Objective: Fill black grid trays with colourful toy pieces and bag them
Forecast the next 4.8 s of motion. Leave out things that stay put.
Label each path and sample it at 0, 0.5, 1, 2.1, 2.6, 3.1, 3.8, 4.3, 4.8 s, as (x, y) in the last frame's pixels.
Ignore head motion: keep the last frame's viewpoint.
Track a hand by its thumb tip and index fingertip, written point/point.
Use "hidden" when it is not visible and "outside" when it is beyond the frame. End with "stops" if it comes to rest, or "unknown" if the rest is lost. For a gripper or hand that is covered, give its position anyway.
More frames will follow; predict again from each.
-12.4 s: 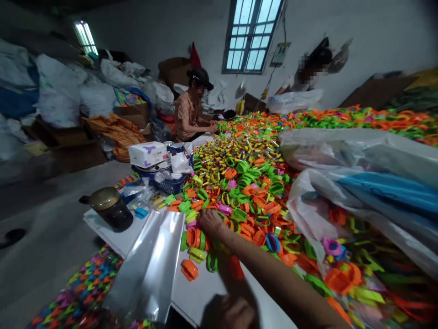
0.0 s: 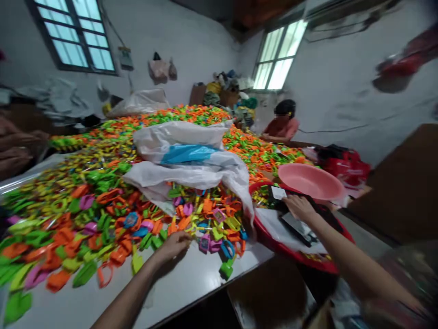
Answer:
black grid tray: (293, 200) (258, 235) (203, 288) (158, 326) (155, 315) (153, 313) (151, 319) outside (155, 320)
yellow toy watch: hidden hidden hidden (161, 261) (128, 270) (135, 260) (111, 282) stops
orange toy watch: hidden hidden hidden hidden hidden hidden (173, 266) (154, 269) (133, 274)
left hand: (193, 242)/(195, 241) (154, 292)/(161, 282) (138, 320)/(149, 298) (155, 323)/(155, 298) (148, 319)/(150, 301) (91, 274)/(93, 264) (140, 309)/(147, 287) (147, 320)/(144, 300) (111, 309)/(111, 302)

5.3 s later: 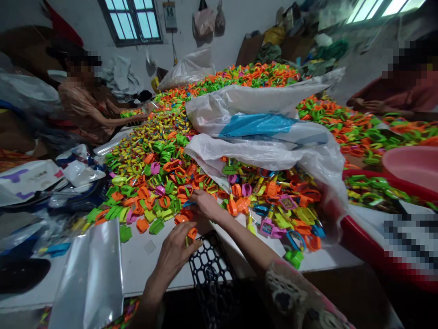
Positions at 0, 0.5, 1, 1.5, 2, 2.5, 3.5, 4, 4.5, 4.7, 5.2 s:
black grid tray: (212, 272) (214, 277) (217, 277) (209, 272) (215, 284) (207, 286) (209, 276) (214, 283) (215, 287) (215, 280) (216, 278)
blue toy watch: hidden hidden (226, 235) (227, 230) (223, 237) (202, 233) (196, 231) (196, 238) (198, 236) (200, 234) hidden
orange toy watch: hidden hidden hidden hidden hidden hidden (221, 199) (210, 234) (203, 232) (204, 229) (205, 223)
yellow toy watch: (251, 227) (251, 227) (251, 227) (251, 227) (251, 227) (251, 227) (251, 227) (251, 227) (251, 227) (256, 238) (228, 231)
left hand: (197, 238)/(195, 223) (201, 236)/(197, 232) (207, 243)/(204, 228) (200, 239)/(199, 225) (201, 233)/(199, 232) (209, 239)/(202, 221) (190, 228)/(190, 213) (207, 240)/(202, 234) (201, 241)/(199, 226) (205, 238)/(207, 221) (208, 226)/(208, 212)
right hand: (192, 204)/(194, 202) (217, 225)/(212, 224) (197, 251)/(196, 253) (226, 225)/(220, 227) (208, 241)/(208, 245) (203, 249)/(198, 244) (225, 197)/(224, 197) (206, 244)/(207, 246) (204, 249)/(200, 247) (246, 234)/(239, 229) (221, 237)/(222, 238)

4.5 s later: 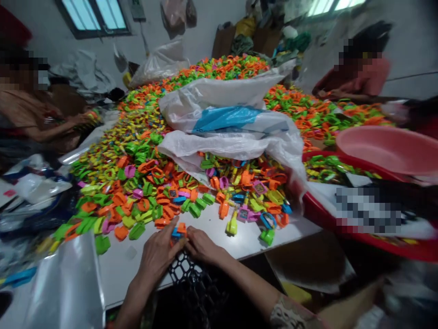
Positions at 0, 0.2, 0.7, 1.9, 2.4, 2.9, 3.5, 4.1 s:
black grid tray: (194, 278) (194, 271) (195, 270) (188, 266) (198, 264) (200, 259) (198, 258) (186, 243)
blue toy watch: (176, 234) (177, 231) hidden hidden (166, 229) (167, 229) (163, 234) (151, 227)
yellow toy watch: (232, 226) (231, 225) (203, 224) (174, 214) hidden hidden hidden hidden
orange toy watch: (224, 209) (224, 209) (224, 209) (203, 204) (173, 266) (166, 280) (177, 276) (161, 257)
left hand: (179, 238)/(178, 224) (183, 234)/(184, 217) (184, 222)/(184, 209) (173, 217)/(168, 206) (162, 229)/(162, 221) (162, 231)/(161, 221) (162, 272)/(166, 247) (156, 248)/(160, 239)
right hand: (184, 245)/(181, 243) (222, 223)/(216, 220) (198, 230)/(200, 231) (208, 211)/(207, 210) (168, 271)/(169, 265) (170, 281)/(169, 276) (174, 279)/(171, 272) (164, 265)/(162, 260)

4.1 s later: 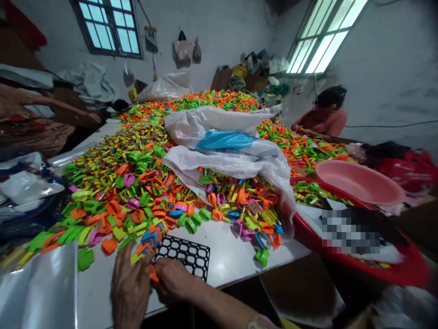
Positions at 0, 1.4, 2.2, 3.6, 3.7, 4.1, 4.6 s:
black grid tray: (179, 260) hidden (172, 287) (172, 287) (172, 287) (181, 275) (176, 273)
blue toy watch: (149, 238) hidden (157, 236) (157, 236) (157, 236) (156, 236) (160, 228)
orange toy watch: (153, 274) (140, 274) (192, 298) (184, 248) (183, 244) (153, 276) hidden
right hand: (155, 285)/(153, 278) (145, 278)/(143, 273) (196, 305)/(194, 302) (176, 265)/(173, 265) (166, 267)/(165, 267) (154, 280)/(150, 278) (210, 231)/(205, 225)

